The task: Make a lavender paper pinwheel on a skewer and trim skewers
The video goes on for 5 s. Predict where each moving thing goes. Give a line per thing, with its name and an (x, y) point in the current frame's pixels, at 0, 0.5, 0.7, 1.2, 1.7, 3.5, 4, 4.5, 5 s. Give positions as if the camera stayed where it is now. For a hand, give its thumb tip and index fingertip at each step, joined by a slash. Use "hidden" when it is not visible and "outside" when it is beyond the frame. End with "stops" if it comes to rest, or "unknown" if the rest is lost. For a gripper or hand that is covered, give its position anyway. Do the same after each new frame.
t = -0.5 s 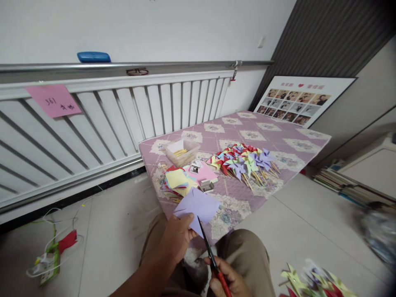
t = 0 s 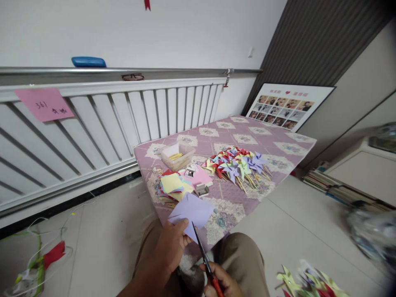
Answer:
lavender paper square (pinwheel): (181, 209) (172, 205) (173, 209) (181, 211) (191, 215) (196, 227) (197, 227) (198, 229) (202, 242)
red-handled scissors: hidden hidden (227, 223) (218, 199) (222, 204) stops

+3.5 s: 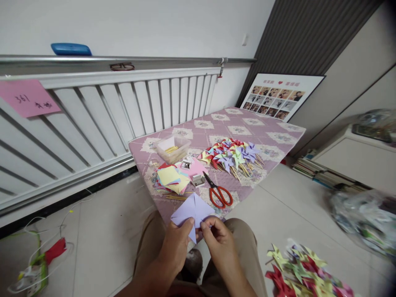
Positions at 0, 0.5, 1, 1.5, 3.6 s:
lavender paper square (pinwheel): (193, 214) (194, 214) (195, 216) (199, 227) (191, 212)
left hand: (194, 218)/(195, 214) (199, 221)/(195, 214) (195, 221)/(192, 218) (195, 231)/(195, 228) (193, 209)/(191, 208)
right hand: (201, 222)/(203, 231) (201, 220)/(204, 231) (216, 217)/(219, 211) (199, 227)/(196, 221) (204, 231)/(196, 224)

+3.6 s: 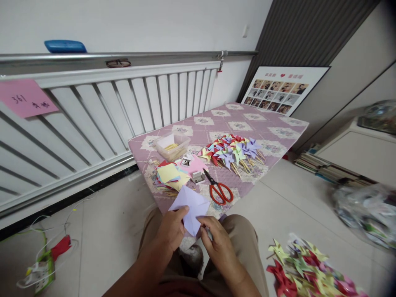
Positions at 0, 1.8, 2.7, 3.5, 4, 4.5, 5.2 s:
lavender paper square (pinwheel): (190, 209) (194, 214) (198, 224) (202, 214) (200, 214) (188, 206) (188, 210)
left hand: (192, 206)/(191, 205) (194, 216)/(196, 222) (192, 227)/(200, 219) (200, 224)/(199, 217) (196, 216)/(197, 211) (187, 206)/(187, 206) (186, 209)/(186, 203)
right hand: (203, 228)/(195, 221) (213, 214)/(219, 205) (194, 227)/(192, 221) (200, 215)/(198, 211) (197, 216)/(194, 211) (205, 222)/(206, 213) (199, 230)/(192, 217)

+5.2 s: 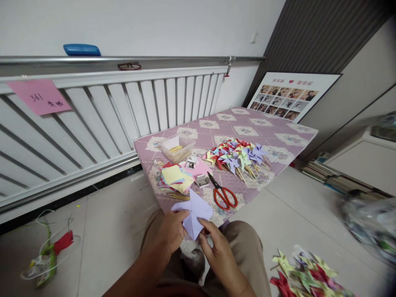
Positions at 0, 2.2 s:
right hand: (203, 234)/(196, 220) (223, 219)/(222, 219)

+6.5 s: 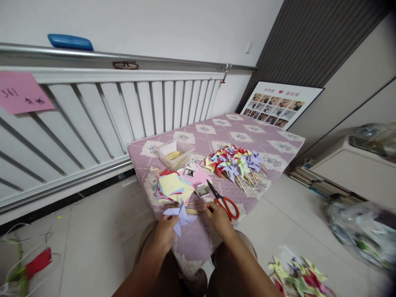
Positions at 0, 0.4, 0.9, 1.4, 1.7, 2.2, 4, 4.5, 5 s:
lavender paper square (pinwheel): (180, 216) (179, 216) (180, 217) (181, 220) (181, 223) (190, 228) (194, 234) (198, 237) (204, 250)
small metal pin: hidden hidden hidden (202, 219) (201, 226) (198, 235) (198, 244) hidden hidden
right hand: (204, 207)/(202, 211) (199, 200)/(196, 201) (198, 198)/(198, 201) (201, 217)/(204, 224) (200, 222)/(204, 233) (203, 238)/(200, 245) (203, 244)/(200, 251) (204, 242)/(210, 222) (200, 253)/(196, 247)

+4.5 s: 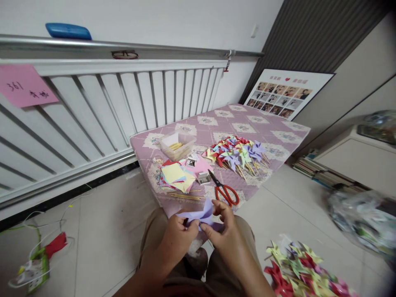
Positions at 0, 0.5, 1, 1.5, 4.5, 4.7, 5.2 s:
lavender paper square (pinwheel): (200, 217) (205, 227) (205, 233) (203, 232) (195, 219) stops
left hand: (198, 220)/(202, 217) (196, 231)/(201, 230) (197, 236)/(199, 236) unknown
right hand: (205, 221)/(211, 204) (201, 229)/(198, 225) (202, 235)/(199, 233) (202, 234)/(198, 233) (234, 205)/(227, 202) (204, 191)/(206, 193) (197, 199)/(195, 201)

